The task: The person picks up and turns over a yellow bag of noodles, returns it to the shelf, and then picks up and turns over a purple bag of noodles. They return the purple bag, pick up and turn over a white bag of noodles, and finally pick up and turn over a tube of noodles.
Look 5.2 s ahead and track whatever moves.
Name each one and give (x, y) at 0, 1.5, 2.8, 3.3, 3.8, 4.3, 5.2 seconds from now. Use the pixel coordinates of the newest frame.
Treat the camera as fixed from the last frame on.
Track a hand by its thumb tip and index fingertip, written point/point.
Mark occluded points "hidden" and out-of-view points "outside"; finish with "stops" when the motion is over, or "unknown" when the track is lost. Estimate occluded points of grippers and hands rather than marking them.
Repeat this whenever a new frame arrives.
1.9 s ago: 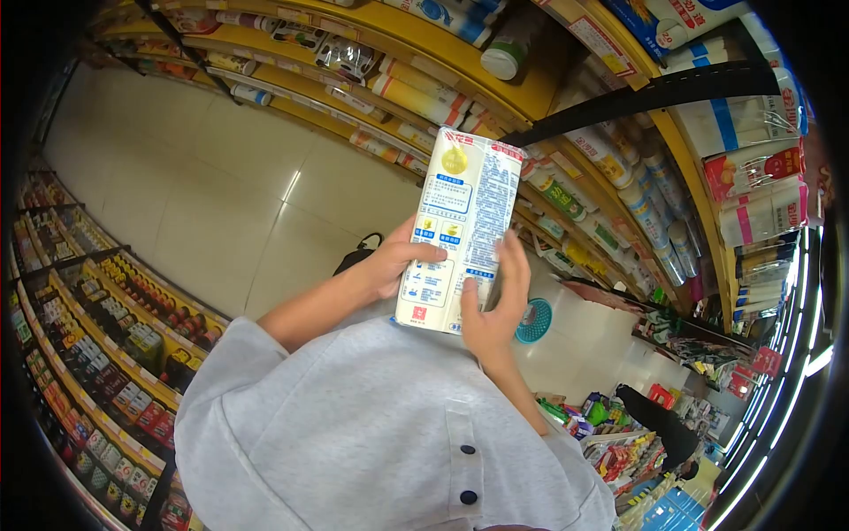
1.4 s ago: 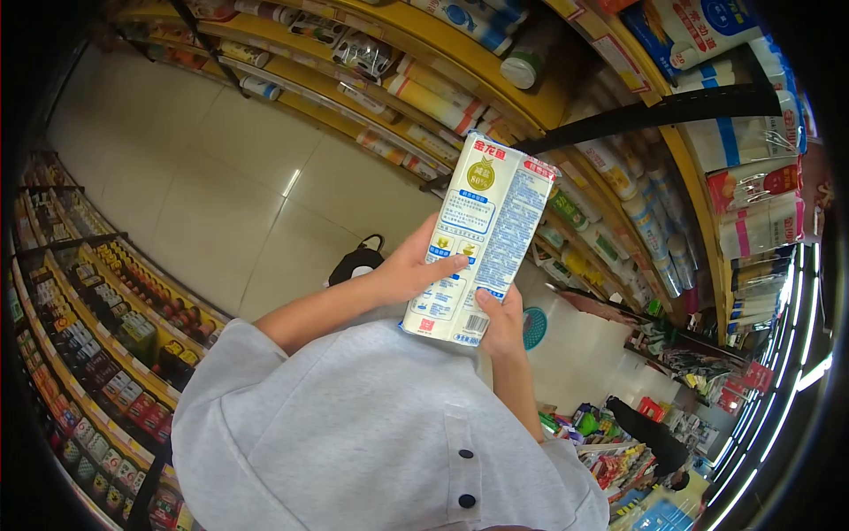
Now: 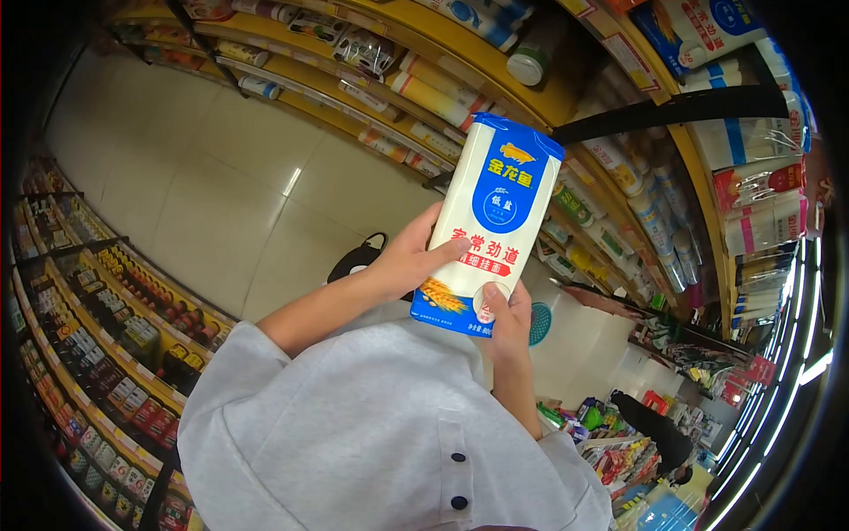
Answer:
blue and white noodle bag: (486, 227) (455, 222) (465, 245) (503, 208) hidden hidden (716, 21)
left hand: (469, 245)/(471, 214) (449, 254)/(475, 228) (472, 253)/(477, 231) (507, 226)/(510, 184) unknown
right hand: (490, 285)/(485, 263) (425, 310)/(460, 266) (476, 279)/(485, 252) (523, 241)/(533, 223) unknown

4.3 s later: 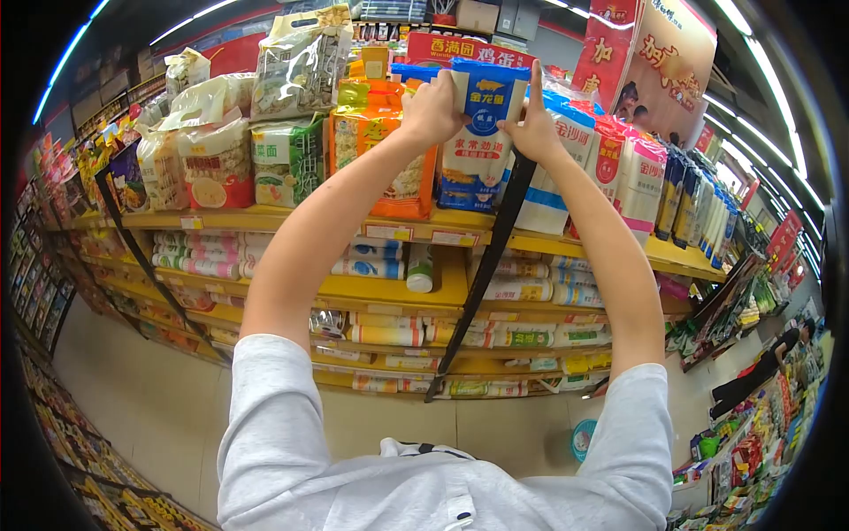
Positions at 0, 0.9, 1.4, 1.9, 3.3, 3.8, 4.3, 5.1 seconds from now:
blue and white noodle bag: (480, 127) (472, 147) (468, 167) stops
left hand: (468, 121)/(448, 87) (452, 121)/(464, 95) (378, 398)/(379, 390) outside outside (162, 494)/(165, 495) (123, 448)/(126, 451) (94, 363)/(96, 364)
right hand: (502, 126)/(539, 65) (504, 130)/(502, 94) (497, 456)/(498, 454) (472, 527)/(476, 523) (312, 464)/(316, 468) (127, 396)/(130, 398) (155, 408)/(162, 409) (116, 327)/(118, 330)

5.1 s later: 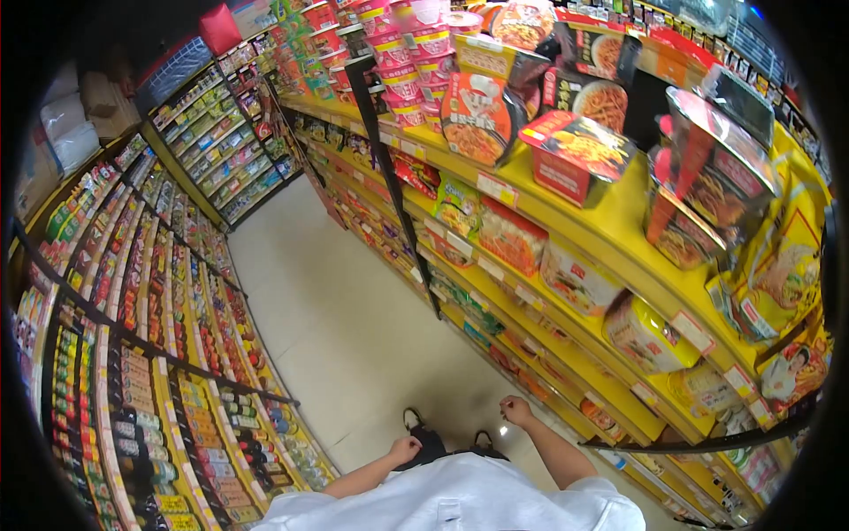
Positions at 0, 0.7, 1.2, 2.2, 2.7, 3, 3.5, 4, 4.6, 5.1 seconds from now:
green and white noodle tube: (734, 447) (734, 447) (734, 447) (734, 447) (734, 447) (736, 448) (741, 436) (745, 449) outside hidden
left hand: (419, 447)/(420, 447) (357, 381)/(358, 383) (386, 397)/(386, 400) (514, 473)/(517, 472) (712, 500)/(715, 499) (730, 465)/(743, 457) (728, 463)/(742, 448) (740, 464)/(758, 448) unknown
right hand: (502, 407)/(501, 408) (477, 438)/(483, 442) (460, 484)/(461, 489) outside outside outside outside outside outside unknown

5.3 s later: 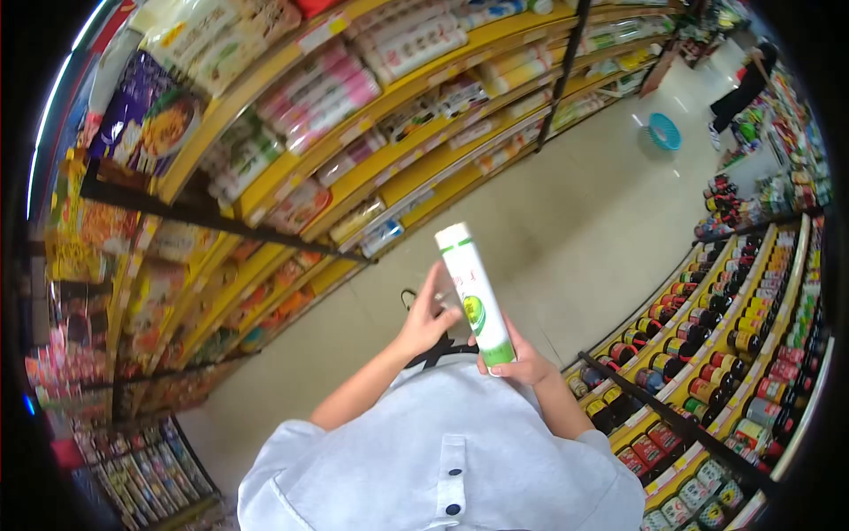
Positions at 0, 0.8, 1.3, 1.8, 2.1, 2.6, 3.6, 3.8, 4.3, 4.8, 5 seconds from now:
green and white noodle tube: (476, 297) (463, 314) (476, 330) (457, 336) (461, 333) (459, 341) (445, 331) (444, 324) (445, 331) (461, 340) (454, 321)
left hand: (457, 310)/(450, 269) (441, 285)/(467, 280) (482, 334)/(479, 307) (443, 303)/(452, 289) (450, 305)/(460, 290) (427, 298)/(449, 281) (413, 308)/(454, 305) (410, 300)/(454, 291) (392, 290)/(447, 283) (425, 301)/(460, 291) (418, 297)/(450, 284)
right hand: (492, 373)/(487, 305) (470, 379)/(474, 315) (472, 379)/(467, 347) (477, 365)/(459, 357) (488, 355)/(462, 364) (479, 380)/(462, 363) (453, 403)/(465, 346) (453, 405)/(464, 346) (477, 392)/(458, 359) (490, 401)/(460, 384) (466, 389)/(468, 356)

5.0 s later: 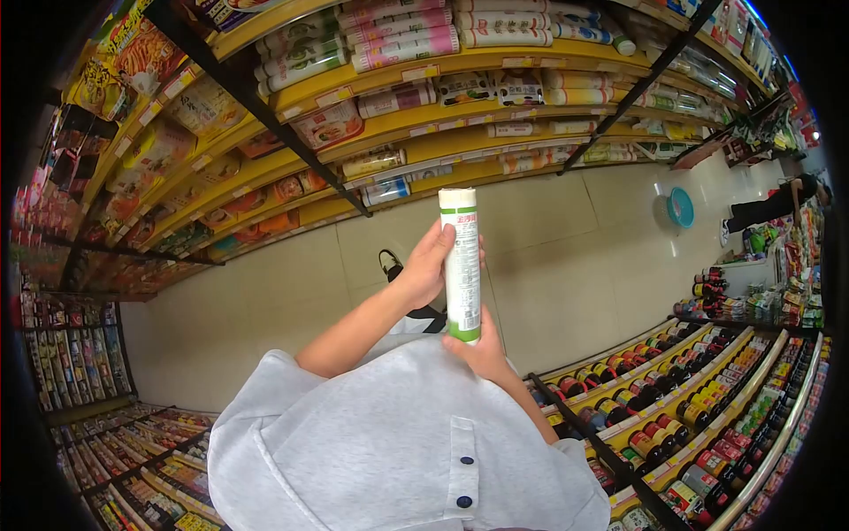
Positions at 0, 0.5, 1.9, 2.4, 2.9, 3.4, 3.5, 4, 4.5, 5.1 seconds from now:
left hand: (443, 222)/(473, 226) (455, 240)/(471, 229) (464, 270)/(463, 242) (451, 251)/(468, 242) (457, 242)/(474, 238) (463, 243)/(478, 241) (458, 241)/(475, 241) (448, 239)/(473, 234) (445, 232)/(470, 225) (436, 236)/(458, 231)
right hand: (446, 342)/(457, 310) (453, 341)/(451, 304) (449, 342)/(467, 304) (468, 332)/(451, 313) (486, 321)/(457, 316) (481, 325)/(461, 308) (468, 331)/(463, 302) (503, 325)/(453, 314) (498, 320)/(444, 321) (484, 318)/(435, 315)

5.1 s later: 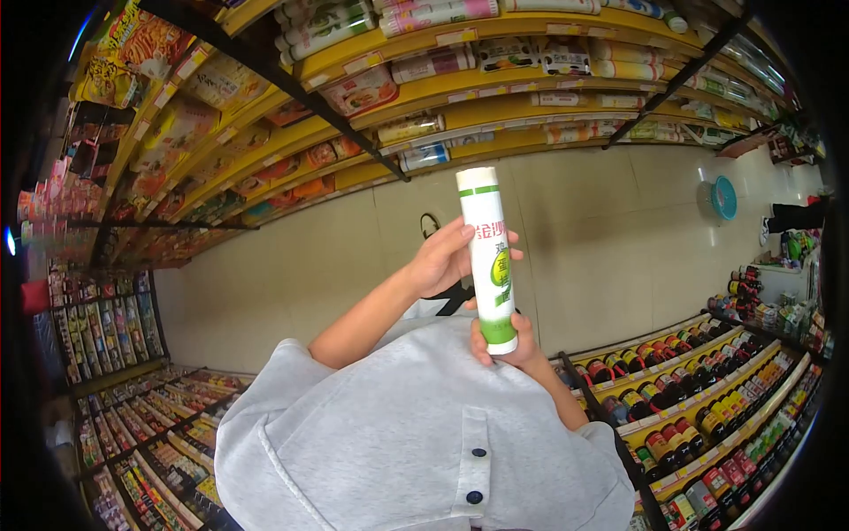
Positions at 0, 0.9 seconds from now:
green and white noodle tube: (488, 260) (368, 132)
left hand: (471, 224)/(496, 217) (343, 113)/(358, 105)
right hand: (517, 315)/(466, 305) (364, 173)/(374, 170)

